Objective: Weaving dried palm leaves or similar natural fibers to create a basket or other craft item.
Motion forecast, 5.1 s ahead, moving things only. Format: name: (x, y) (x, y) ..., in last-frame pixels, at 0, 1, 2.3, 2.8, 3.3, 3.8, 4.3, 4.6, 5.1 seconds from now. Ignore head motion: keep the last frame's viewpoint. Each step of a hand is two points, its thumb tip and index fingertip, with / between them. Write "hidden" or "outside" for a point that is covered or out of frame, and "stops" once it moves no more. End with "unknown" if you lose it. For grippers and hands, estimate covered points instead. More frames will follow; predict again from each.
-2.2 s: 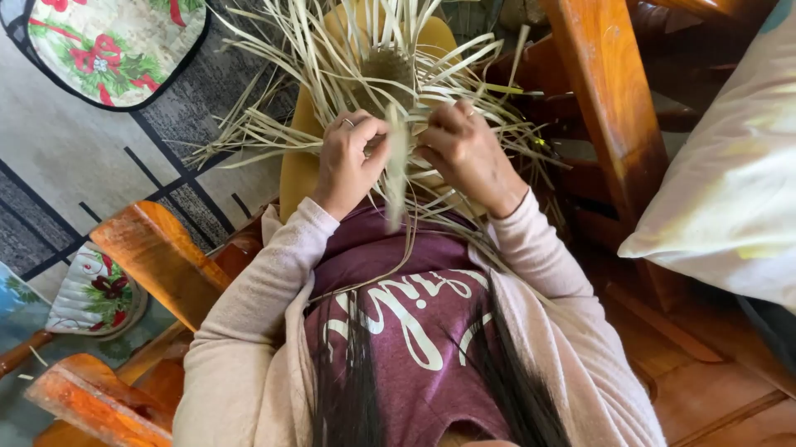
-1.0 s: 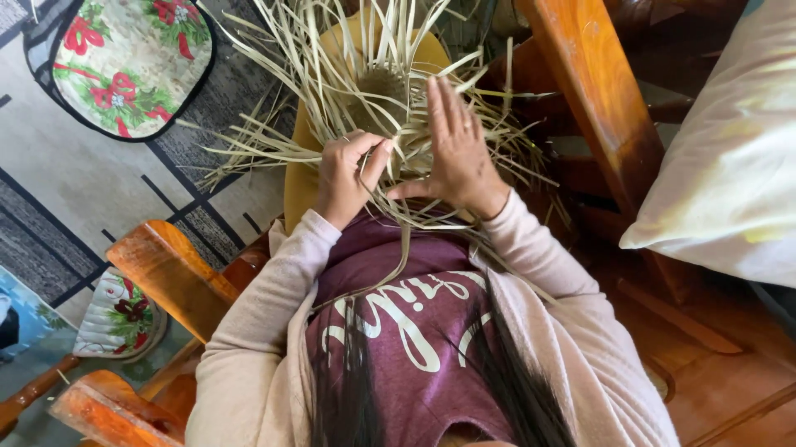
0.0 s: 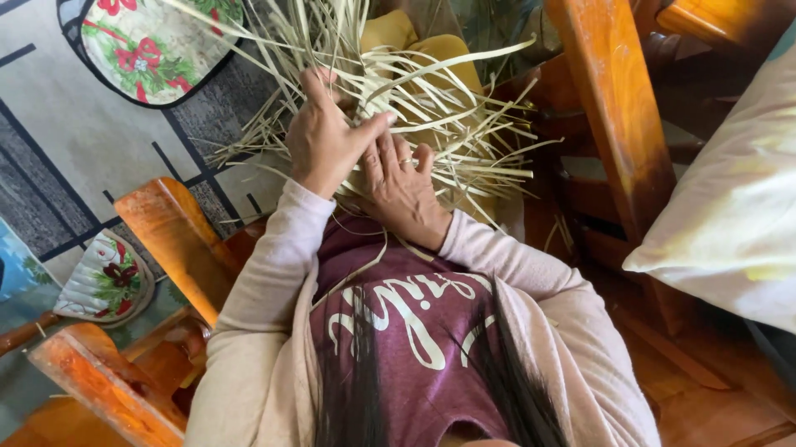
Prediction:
partly woven palm-leaf basket with loose strands: (373, 106) (400, 110) (424, 99) (413, 112) (397, 114) stops
left hand: (394, 110)/(329, 83) (333, 21)/(307, 13) (453, 139)/(463, 80) (402, 56)/(401, 4) (334, 95)/(334, 89) (382, 151)/(394, 166) (383, 145)/(381, 140) (400, 143)/(404, 122) (397, 149)/(396, 123)
right hand: (354, 183)/(366, 134) (447, 187)/(423, 161) (479, 157)/(494, 143) (441, 130)/(475, 70) (432, 142)/(475, 69) (424, 147)/(459, 77) (423, 145)/(457, 77) stops

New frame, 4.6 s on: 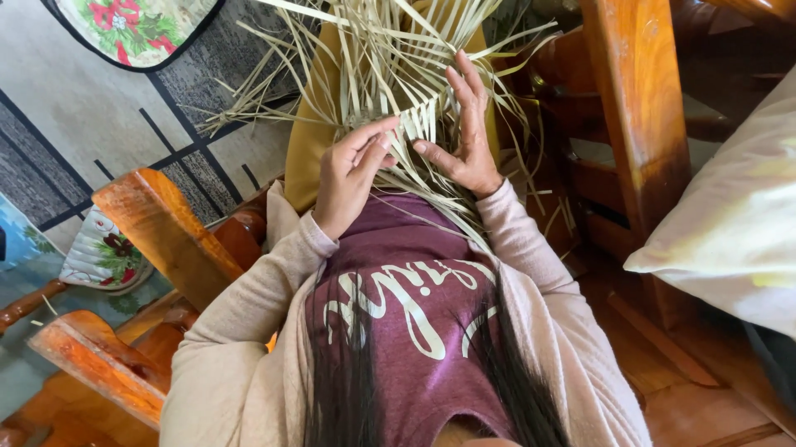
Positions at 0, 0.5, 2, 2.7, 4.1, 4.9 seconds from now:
left hand: (390, 142)/(394, 118) (387, 147)/(385, 120) (412, 152)/(413, 149) (382, 138)/(364, 116) (406, 137)/(402, 113) (399, 152)/(399, 142)
right hand: (414, 143)/(450, 71) (414, 147)/(448, 72) (413, 115)/(405, 122) (406, 150)/(404, 134) (409, 170)/(407, 151) (463, 90)/(455, 87)

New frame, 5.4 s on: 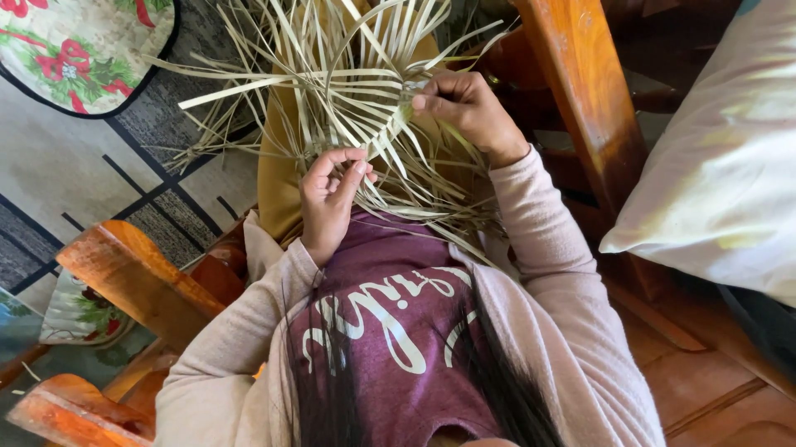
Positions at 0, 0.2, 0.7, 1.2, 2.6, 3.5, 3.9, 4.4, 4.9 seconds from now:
partly woven palm-leaf basket with loose strands: (361, 118) (358, 118) (354, 117) (358, 121) (369, 124) (389, 114) (376, 137) (353, 141) (373, 134)
left hand: (364, 164)/(366, 155) (365, 162)/(367, 152) (365, 159)/(367, 149) (371, 199)/(379, 163) (384, 137)/(389, 122) (397, 163)/(411, 159) (358, 123)/(358, 126) (290, 185)/(315, 215) (383, 134)/(379, 125)
right hand: (413, 101)/(414, 111) (401, 134)/(423, 140) (395, 127)/(426, 138) (391, 137)/(413, 140) (399, 136)/(409, 97) (398, 151)/(402, 131) (393, 162)/(398, 141) (392, 157)/(403, 147) (391, 166)/(404, 143)

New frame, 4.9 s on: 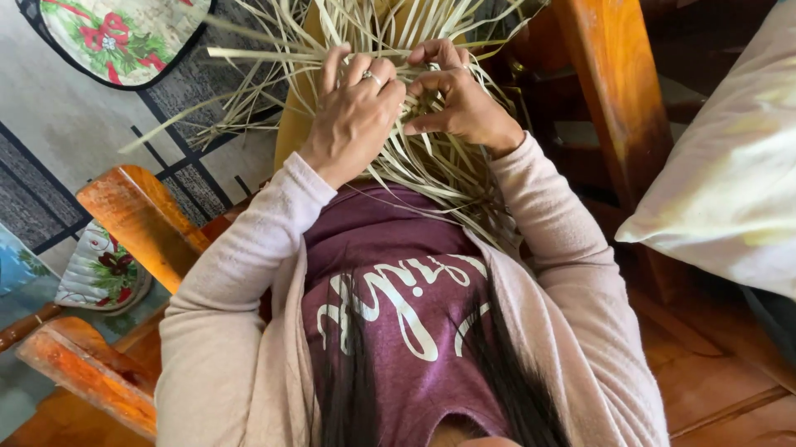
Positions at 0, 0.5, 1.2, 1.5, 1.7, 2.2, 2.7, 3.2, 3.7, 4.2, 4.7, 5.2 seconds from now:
partly woven palm-leaf basket with loose strands: (388, 102) (390, 93) (387, 99) (380, 96) (384, 96) (381, 102) (379, 105) (381, 110) (378, 109) (367, 119) (354, 122) (342, 118)
left hand: (398, 103)/(395, 94) (402, 120)/(394, 120) (401, 136)/(405, 128) (395, 116)/(387, 120) (388, 111)/(390, 116) (390, 122)/(386, 129) (398, 133)/(384, 141) (396, 137)/(388, 140) (394, 139)/(392, 143) (352, 124)/(351, 117) (333, 143)/(324, 135) (340, 147)/(323, 141)
right hand: (403, 134)/(418, 112) (414, 107)/(409, 85) (408, 55)/(409, 32) (408, 31)/(429, 26) (486, 75)/(463, 55) (400, 126)/(408, 116) (392, 127)/(407, 126) (396, 89)/(406, 100) (381, 121)/(401, 120) (382, 135)/(410, 128) (385, 125)/(416, 121) (359, 149)/(350, 138)

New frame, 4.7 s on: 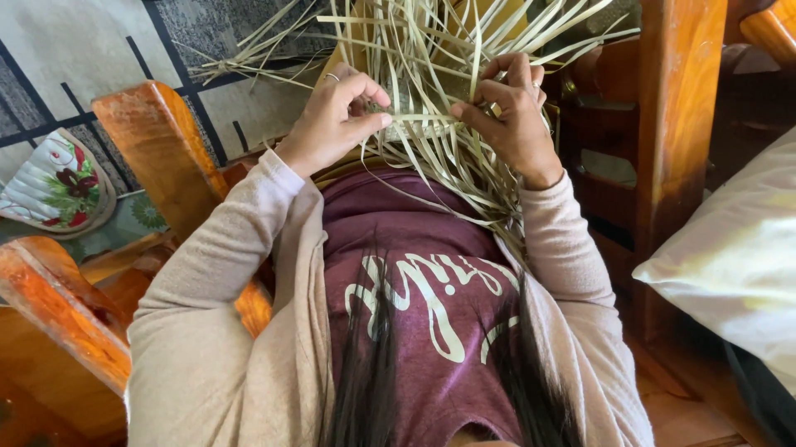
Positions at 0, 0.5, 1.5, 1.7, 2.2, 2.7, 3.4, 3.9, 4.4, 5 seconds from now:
partly woven palm-leaf basket with loose strands: (417, 102) (410, 95) (409, 93) (411, 95) (423, 93) (421, 101) (431, 86) (430, 87) (427, 99) (426, 112)
left hand: (388, 119)/(382, 108) (393, 124)/(378, 113) (387, 120)/(397, 107) (393, 121)/(391, 120) (408, 116)/(407, 120) (425, 140)/(412, 141) (420, 124)/(412, 122) (416, 108)/(408, 113) (427, 117)/(421, 113) (439, 139)/(417, 143)
right hand: (447, 114)/(479, 118) (423, 133)/(421, 119) (394, 106)/(408, 117) (391, 162)/(395, 154) (416, 154)/(430, 137) (429, 98)/(420, 91) (411, 96)/(433, 115) (419, 159)/(426, 152) (435, 146)/(448, 140) (445, 114)/(448, 118)

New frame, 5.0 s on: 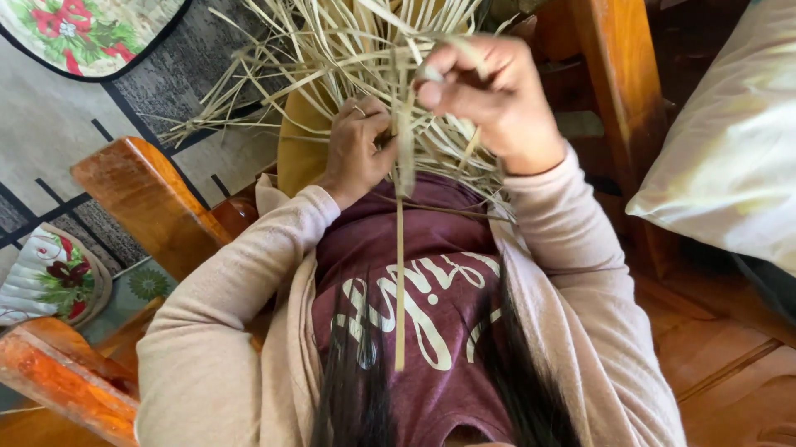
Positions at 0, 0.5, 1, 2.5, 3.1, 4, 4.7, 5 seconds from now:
partly woven palm-leaf basket with loose strands: (391, 102) (392, 95) (391, 90) (399, 97) (401, 95) (396, 95) (403, 95) (406, 95)
left hand: (409, 130)/(390, 138) (408, 129)/(392, 131) (385, 104)/(370, 94) (390, 110)/(378, 117) (404, 124)/(398, 105) (405, 114)/(398, 123) (426, 125)/(402, 137) (418, 129)/(406, 129)
right hand: (407, 93)/(410, 94) (392, 104)/(397, 103) unknown

